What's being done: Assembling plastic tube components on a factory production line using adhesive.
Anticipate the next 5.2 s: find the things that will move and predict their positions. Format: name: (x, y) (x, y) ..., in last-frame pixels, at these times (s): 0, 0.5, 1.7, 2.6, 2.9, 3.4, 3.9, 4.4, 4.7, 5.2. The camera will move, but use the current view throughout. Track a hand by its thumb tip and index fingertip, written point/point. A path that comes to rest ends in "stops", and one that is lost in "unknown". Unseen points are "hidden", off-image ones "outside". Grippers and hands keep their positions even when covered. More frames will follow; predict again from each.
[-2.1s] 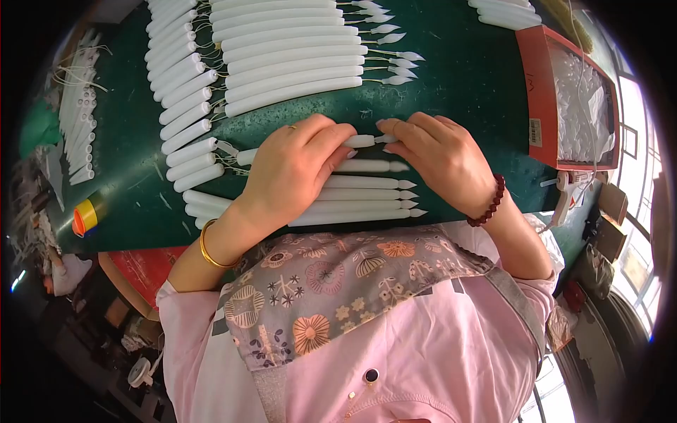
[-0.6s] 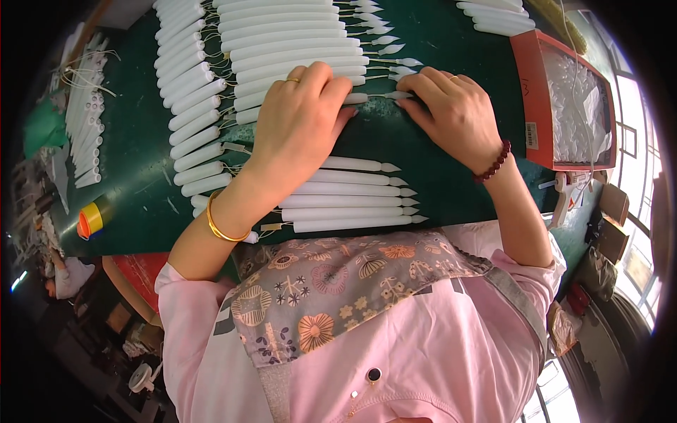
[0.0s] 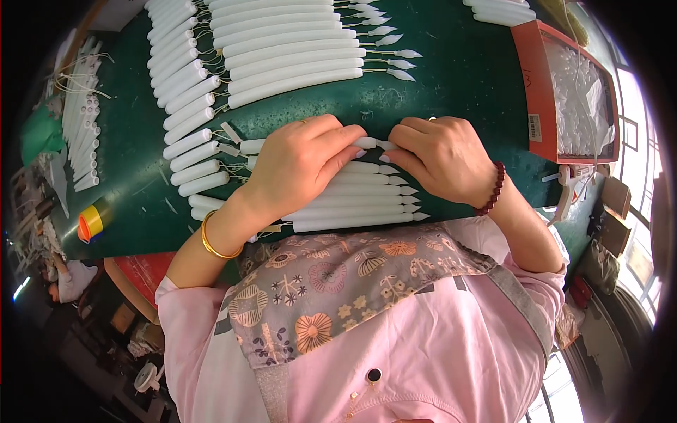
white plastic LED candle: (309, 142) (307, 145) (328, 157) stops
white plastic LED candle: (295, 84) (295, 84) (302, 133) (298, 137) (329, 146) stops
white plastic LED candle: (295, 71) (295, 71) (295, 71) (295, 71) (297, 85) (301, 113) (303, 123) (298, 125) (319, 133) (319, 133)
white plastic LED candle: (297, 59) (297, 59) (297, 59) (297, 59) (297, 59) (297, 59) (297, 59) (297, 59) (299, 73) (302, 100)
left hand: (356, 152)/(360, 136) (356, 158)/(359, 143) (351, 146)/(351, 130) (349, 145)/(350, 132) (350, 97)/(341, 81) (350, 124)/(352, 107) (354, 138)/(355, 122) (353, 139)/(357, 123) (347, 87)/(340, 71) (343, 110)/(342, 97)
right hand: (389, 154)/(403, 147) (385, 161)/(401, 150) (390, 145)/(399, 133) (372, 147)/(388, 136) (406, 81)/(415, 68) (387, 125)/(401, 116) (385, 139)/(395, 130) (373, 141)/(389, 130) (411, 56)/(420, 44) (398, 114)/(403, 103)

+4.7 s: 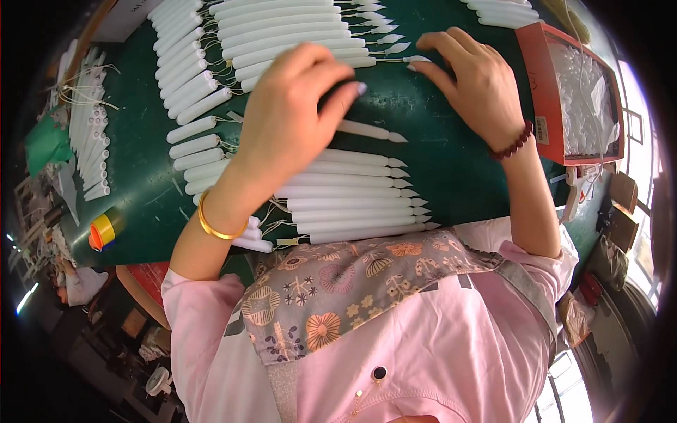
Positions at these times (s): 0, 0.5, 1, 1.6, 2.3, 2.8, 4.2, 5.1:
white plastic LED candle: (310, 84) (315, 111) (322, 124) (318, 126) (340, 131) stops
white plastic LED candle: (302, 59) (302, 59) (302, 59) (302, 59) (311, 100) (310, 112) (329, 116) (329, 116)
white plastic LED candle: (299, 48) (299, 48) (299, 48) (299, 48) (299, 48) (299, 48) (300, 80) (300, 92)
left hand: (358, 97)/(350, 81) (355, 119)/(353, 106) (364, 136)/(363, 123) (363, 138)/(360, 125) (345, 107)/(353, 93) (355, 121)/(355, 109) (340, 81)/(345, 68) (350, 102)/(353, 89)
right hand: (419, 63)/(427, 51) (408, 122)/(412, 111) (403, 139)/(410, 130) (394, 142)/(409, 126) (391, 109)/(403, 103) (387, 127)/(407, 121) (386, 91)/(394, 82) (380, 108)/(396, 102)

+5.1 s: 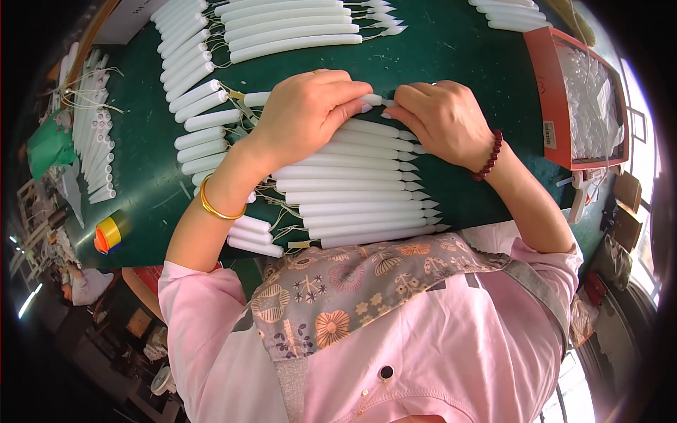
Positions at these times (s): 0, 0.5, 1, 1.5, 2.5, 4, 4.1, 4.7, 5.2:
white plastic LED candle: (312, 97) (310, 102) (333, 108) stops
white plastic LED candle: (296, 44) (296, 44) (296, 44) (308, 76) (310, 89) (333, 90) stops
white plastic LED candle: (294, 34) (294, 34) (294, 34) (294, 34) (294, 34) (298, 32) (296, 31) (300, 59) (303, 60)
left hand: (362, 107)/(364, 94) (362, 107)/(366, 97) (353, 50)/(347, 30) (353, 87)/(351, 73) (356, 99)/(357, 85) (338, 35)/(336, 19) (336, 34)/(334, 19) (344, 73)/(346, 56) (344, 78)/(353, 61)
right hand: (391, 113)/(407, 107) (383, 110)/(400, 101) (404, 44)/(403, 25) (390, 85)/(403, 75) (388, 103)/(400, 93) (393, 41)/(404, 28) (391, 38)/(403, 26) (379, 73)/(392, 60) (371, 83)/(395, 74)

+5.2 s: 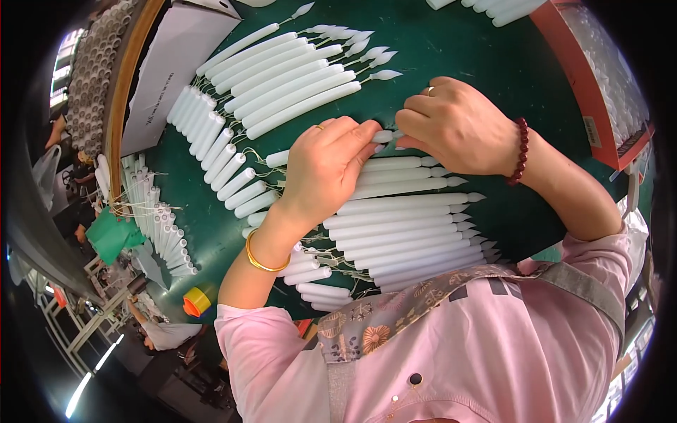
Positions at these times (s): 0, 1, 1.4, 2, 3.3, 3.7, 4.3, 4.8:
white plastic LED candle: (330, 146) (334, 160) stops
white plastic LED candle: (303, 108) (312, 125) (313, 133) (310, 138) (329, 147) stops
white plastic LED candle: (298, 97) (298, 97) (298, 97) (298, 97) (304, 130) (302, 133) (332, 133) (332, 133)
white plastic LED candle: (289, 89) (289, 89) (289, 89) (289, 89) (289, 89) (289, 89) (287, 85) (299, 113)
left hand: (377, 148)/(378, 129) (348, 124)/(344, 108) (351, 131)/(350, 114) (349, 131)/(349, 117) (348, 125)/(344, 109) (352, 125)/(350, 111) (318, 81)/(312, 74) (336, 107)/(332, 91)
right hand: (404, 144)/(423, 129) (385, 122)/(399, 100) (388, 124)/(407, 105) (377, 129)/(396, 112) (382, 115)/(392, 101) (387, 113)/(392, 104) (372, 60)/(380, 39) (370, 93)/(386, 77)

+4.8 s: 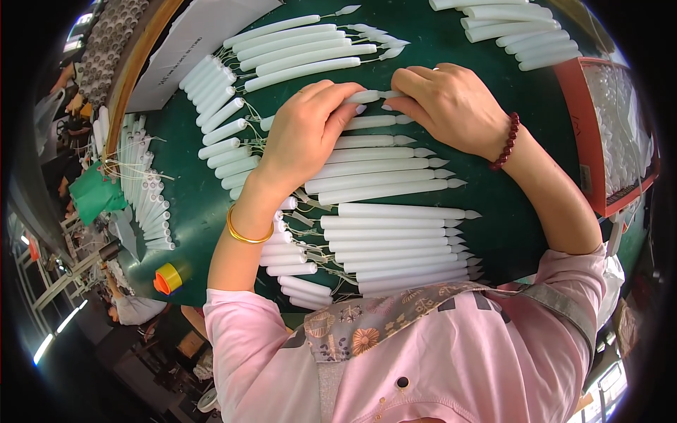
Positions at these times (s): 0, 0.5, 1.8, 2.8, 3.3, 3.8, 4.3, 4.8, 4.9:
white plastic LED candle: (319, 107) (322, 112) (347, 120) stops
white plastic LED candle: (301, 71) (301, 71) (320, 94) (320, 101) (346, 109) stops
white plastic LED candle: (315, 56) (315, 56) (315, 56) (315, 56) (319, 72) (317, 88) (315, 91) (324, 95) (338, 96)
left hand: (357, 108)/(357, 93) (364, 116)/(366, 102) (357, 92)/(355, 79) (360, 98)/(359, 89) (356, 71)/(348, 58) (353, 88)/(351, 78) (353, 92)/(353, 79) (349, 82)/(344, 74) (335, 62)/(327, 56)
right hand: (392, 103)/(410, 92) (391, 111)/(406, 101) (391, 90)/(409, 84) (380, 100)/(397, 84) (397, 67)/(406, 55) (390, 81)/(411, 76) (389, 84)/(406, 78) (383, 89)/(398, 79) (382, 64)/(393, 50)

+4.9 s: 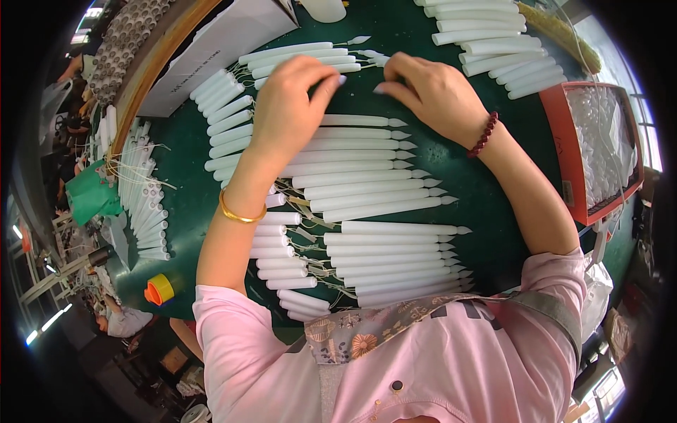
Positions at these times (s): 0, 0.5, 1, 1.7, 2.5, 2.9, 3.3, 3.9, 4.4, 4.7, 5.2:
white plastic LED candle: (310, 77) (318, 96) (322, 102) (322, 103) (329, 110) stops
white plastic LED candle: (304, 65) (304, 65) (304, 65) (304, 65) (307, 76) (306, 92) (307, 95) (307, 94) (322, 93) stops
white plastic LED candle: (296, 54) (296, 54) (296, 54) (296, 54) (296, 54) (296, 54) (296, 54) (296, 54) (296, 54) (305, 76) (306, 88)
left hand: (344, 88)/(337, 81) (347, 97)/(345, 85) (351, 105)/(351, 92) (348, 105)/(354, 94) (338, 80)/(333, 72) (340, 94)/(337, 82) (345, 99)/(349, 89) (345, 97)/(349, 87) (325, 64)/(319, 54) (336, 78)/(327, 68) (341, 90)/(343, 80)
right hand: (386, 93)/(397, 80) (390, 95)/(398, 84) (386, 103)/(394, 97) (384, 102)/(395, 96) (381, 79)/(388, 72) (371, 92)/(384, 87) (376, 99)/(391, 93) (369, 95)/(385, 88) (358, 65)/(376, 55) (374, 78)/(388, 71) (372, 91)/(386, 86)

